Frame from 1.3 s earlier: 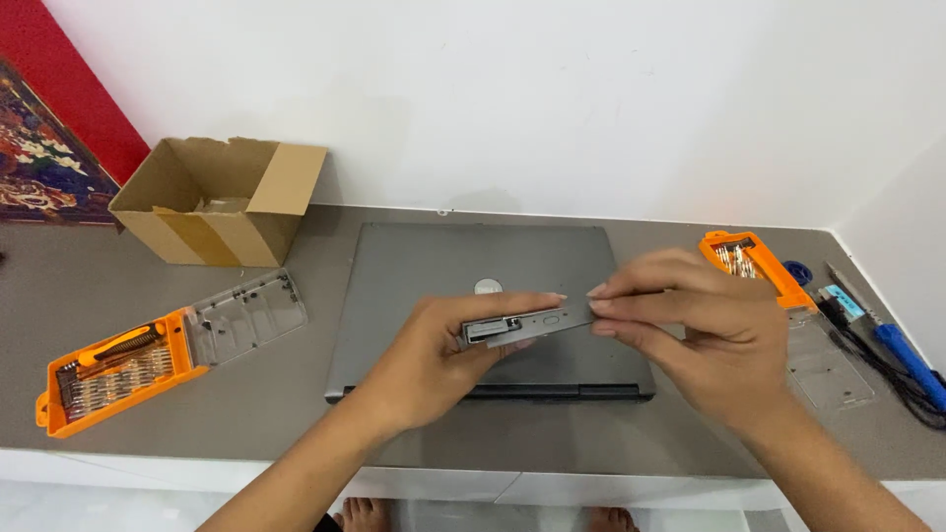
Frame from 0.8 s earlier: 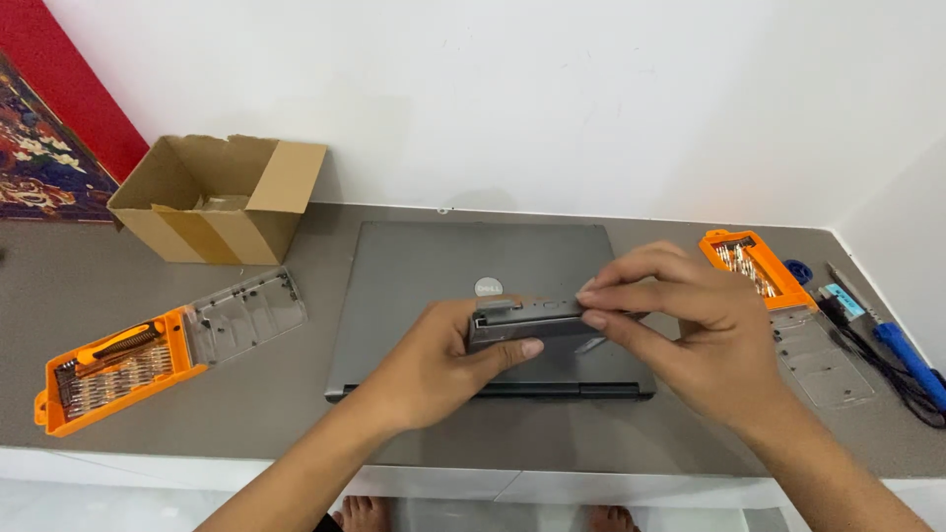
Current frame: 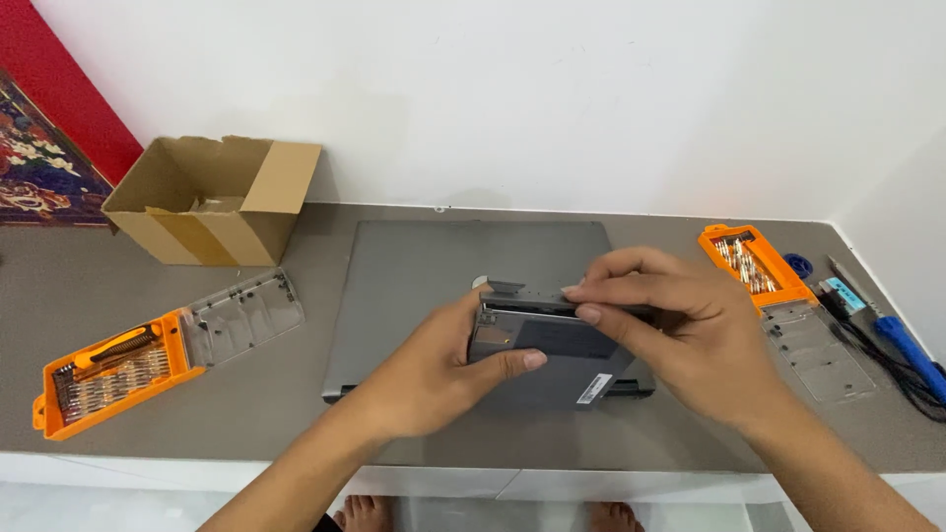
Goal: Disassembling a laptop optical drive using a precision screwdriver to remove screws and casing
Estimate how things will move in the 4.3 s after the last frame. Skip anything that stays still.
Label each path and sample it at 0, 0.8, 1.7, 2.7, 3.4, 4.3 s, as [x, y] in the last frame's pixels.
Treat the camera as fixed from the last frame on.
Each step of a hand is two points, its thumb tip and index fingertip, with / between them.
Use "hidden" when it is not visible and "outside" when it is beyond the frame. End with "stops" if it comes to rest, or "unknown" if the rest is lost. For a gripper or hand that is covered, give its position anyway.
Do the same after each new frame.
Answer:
grey laptop optical drive: [554, 352] [552, 361] [534, 345] [536, 354] [550, 367] [544, 364]
left hand: [540, 352]/[542, 322] [528, 340]/[519, 277] [492, 298]/[503, 267] [492, 308]/[501, 275] [516, 315]/[508, 264] [511, 307]/[503, 287]
right hand: [589, 312]/[569, 295] [587, 330]/[562, 283] [603, 322]/[587, 267] [613, 319]/[599, 280] [591, 323]/[578, 286] [576, 326]/[563, 280]

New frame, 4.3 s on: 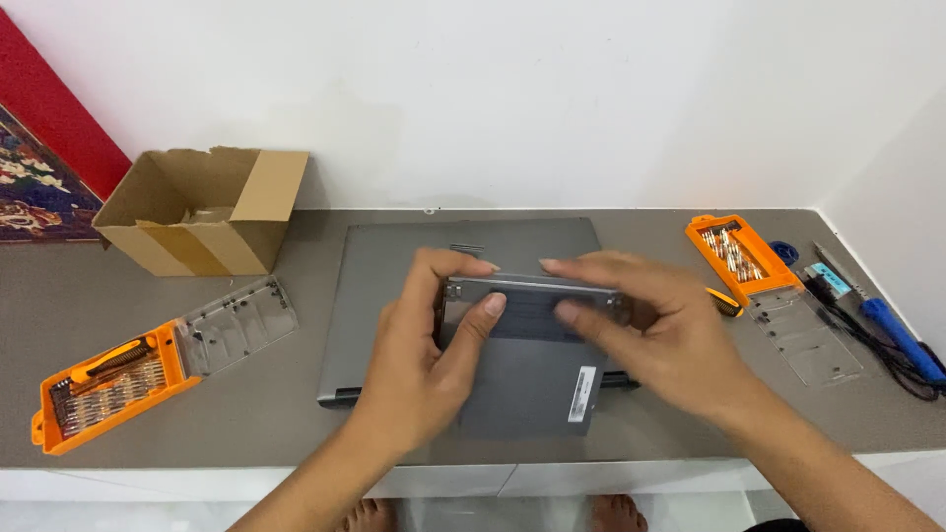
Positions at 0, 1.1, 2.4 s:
grey laptop optical drive: [529, 355] [538, 329] [740, 239]
left hand: [494, 301]/[486, 281] [513, 323]/[480, 242] [585, 408]/[589, 321]
right hand: [559, 317]/[544, 272] [565, 322]/[564, 259] [808, 253]/[783, 244]

